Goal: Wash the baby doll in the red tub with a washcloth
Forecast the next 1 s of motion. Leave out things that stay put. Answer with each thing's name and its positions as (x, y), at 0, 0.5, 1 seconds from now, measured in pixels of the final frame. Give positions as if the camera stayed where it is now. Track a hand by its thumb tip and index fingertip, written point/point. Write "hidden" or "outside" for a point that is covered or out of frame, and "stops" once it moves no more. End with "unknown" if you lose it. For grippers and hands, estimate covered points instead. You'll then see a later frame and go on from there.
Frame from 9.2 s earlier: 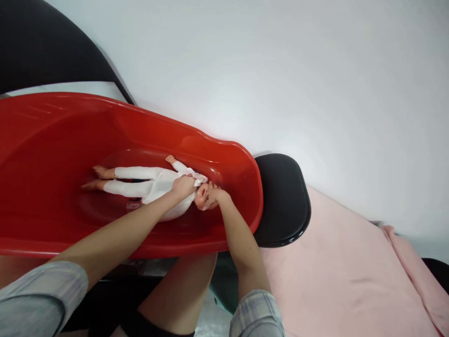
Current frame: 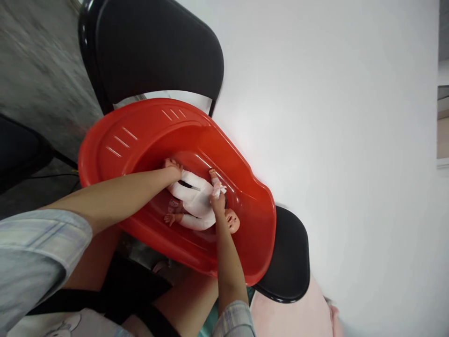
white and pink washcloth: (218, 188) (187, 173) (220, 199)
right hand: (213, 196)/(218, 188) (179, 183)/(181, 173) (220, 207)/(221, 196)

